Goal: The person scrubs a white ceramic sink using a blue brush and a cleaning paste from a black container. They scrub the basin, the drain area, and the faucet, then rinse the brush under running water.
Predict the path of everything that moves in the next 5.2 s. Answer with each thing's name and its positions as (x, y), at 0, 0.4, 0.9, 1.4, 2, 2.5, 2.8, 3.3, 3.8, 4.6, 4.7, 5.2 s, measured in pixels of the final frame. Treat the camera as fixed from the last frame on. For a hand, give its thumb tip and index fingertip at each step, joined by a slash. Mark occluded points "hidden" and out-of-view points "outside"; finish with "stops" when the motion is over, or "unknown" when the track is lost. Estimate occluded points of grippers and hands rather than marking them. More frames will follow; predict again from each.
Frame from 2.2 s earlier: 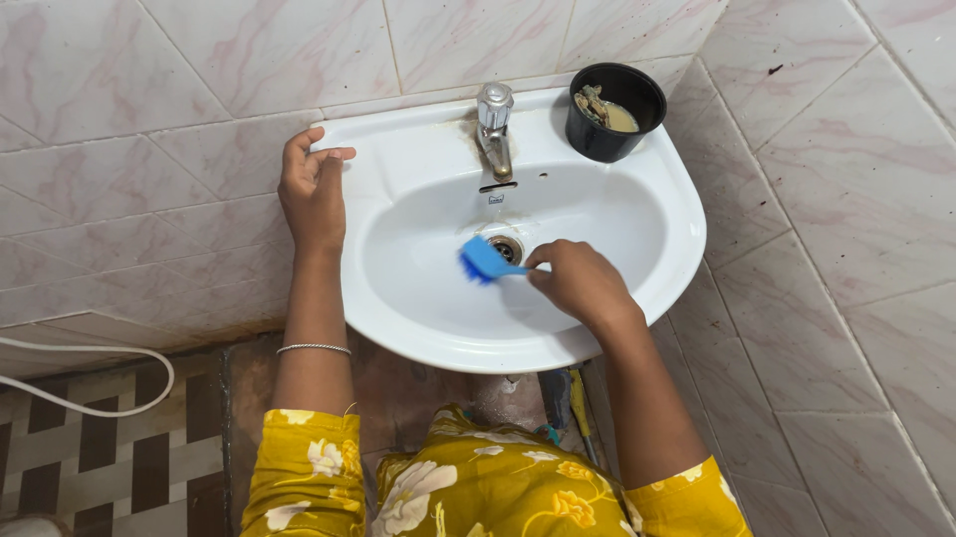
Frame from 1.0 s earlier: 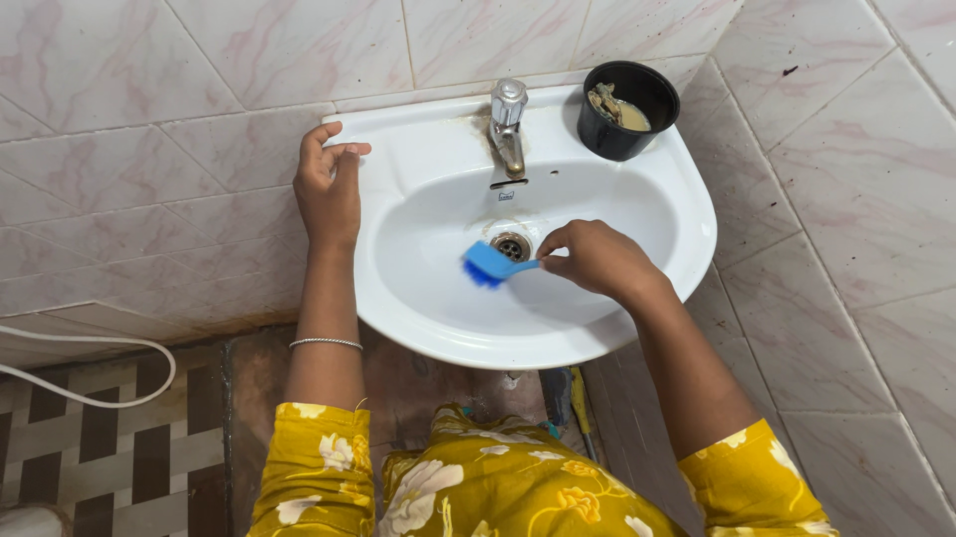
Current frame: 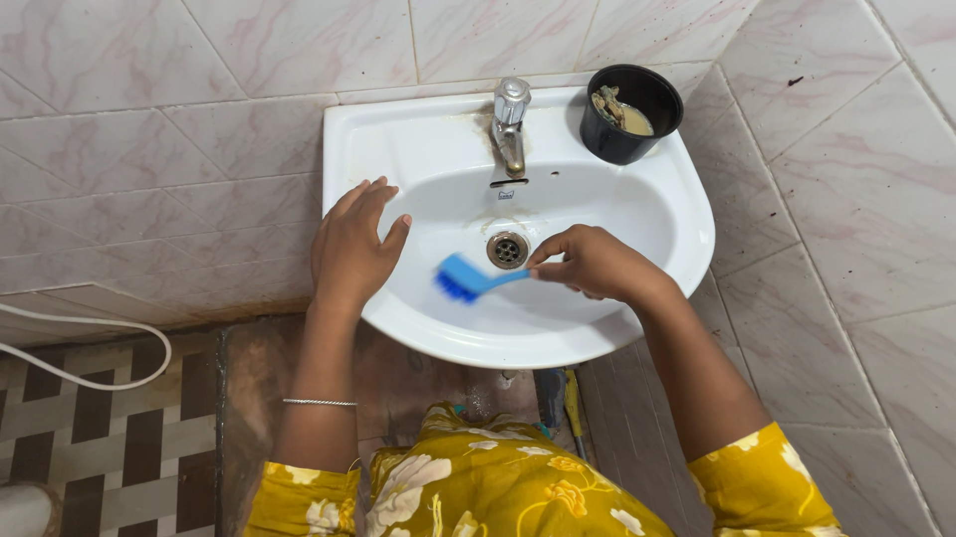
blue scrub brush: (482, 283) (489, 277) (479, 283) (466, 291) (479, 289) (482, 289) (474, 295) (514, 281) (534, 270) (533, 270) (486, 286) (508, 282)
right hand: (532, 277)/(527, 273) (529, 272)/(526, 266) (532, 281)/(527, 275) (534, 284)/(527, 282) (539, 290)/(534, 283) (541, 285)/(536, 281) (546, 295)/(539, 291) (553, 285)/(550, 275) (559, 285)/(558, 273) (557, 281)/(557, 271) (541, 297)/(537, 284) (548, 283)/(546, 277)

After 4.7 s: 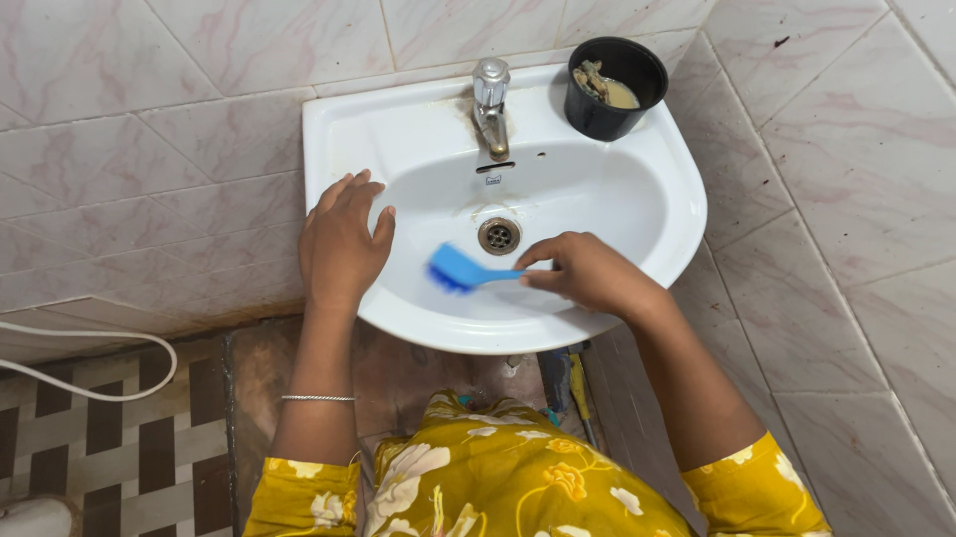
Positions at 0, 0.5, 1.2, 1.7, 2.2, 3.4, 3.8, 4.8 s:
blue scrub brush: (478, 274) (500, 269) (539, 237) (524, 257) (535, 260) (495, 284) (508, 276) (467, 225)
left hand: (386, 210)/(378, 190) (386, 210)/(378, 191) (389, 212)/(379, 192) (388, 211)/(379, 193) (388, 214)/(380, 194) (390, 214)/(380, 193) (389, 214)/(381, 194) (356, 182)/(347, 156)
right hand: (533, 282)/(529, 269) (541, 267)/(538, 261) (576, 259)/(569, 246) (566, 265)/(561, 256) (571, 270)/(568, 264) (555, 278)/(547, 277) (543, 281)/(540, 274) (511, 261)/(507, 242)

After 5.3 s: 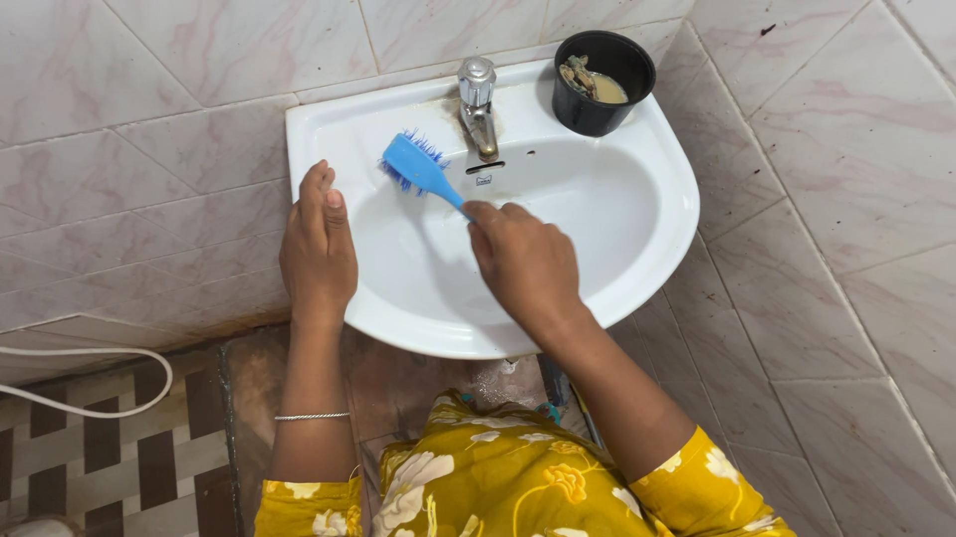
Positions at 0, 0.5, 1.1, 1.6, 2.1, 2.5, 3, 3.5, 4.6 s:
blue scrub brush: (438, 182) (414, 197) (418, 172) (443, 146) (388, 187) (388, 187) (431, 147) (431, 162) (430, 191)
right hand: (468, 230)/(465, 210) (453, 235)/(447, 216) (457, 219)/(453, 202) (468, 197)/(465, 178) (438, 212)/(432, 195) (432, 215)/(426, 197) (460, 183)/(455, 167) (462, 207)/(460, 186) (468, 238)/(465, 217)

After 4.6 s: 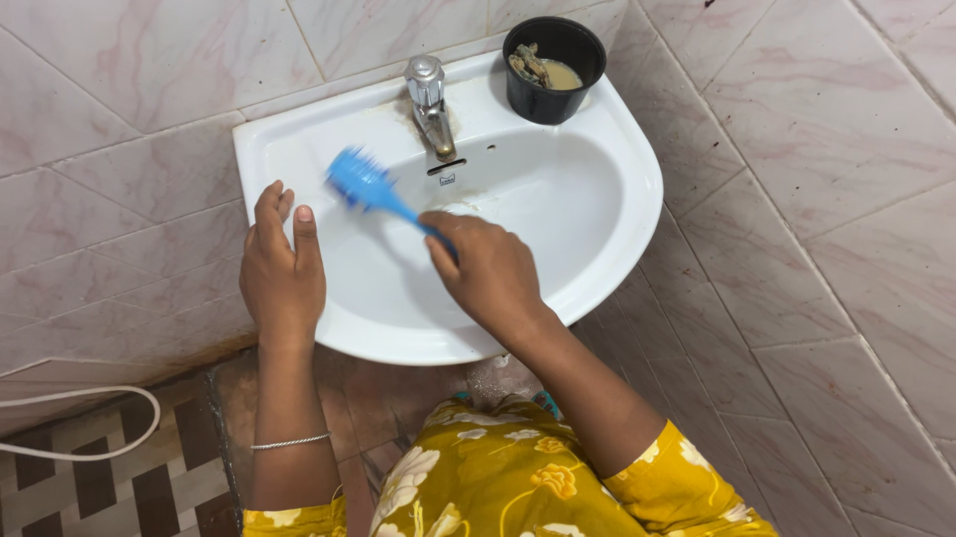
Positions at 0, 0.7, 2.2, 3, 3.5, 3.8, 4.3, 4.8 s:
blue scrub brush: (385, 198) (396, 194) (384, 206) (356, 244) (353, 248) (361, 275) (366, 205) (329, 225)
left hand: (307, 205)/(278, 185) (302, 205)/(277, 185) (276, 207)/(261, 183) (243, 218)/(228, 184) (233, 223)/(224, 186) stops
right hand: (429, 242)/(425, 221) (437, 237)/(435, 218) (423, 250)/(420, 231) (405, 275)/(402, 261) (402, 273)/(399, 262) (410, 293)/(407, 281) (402, 236)/(402, 222) (369, 253)/(365, 241)

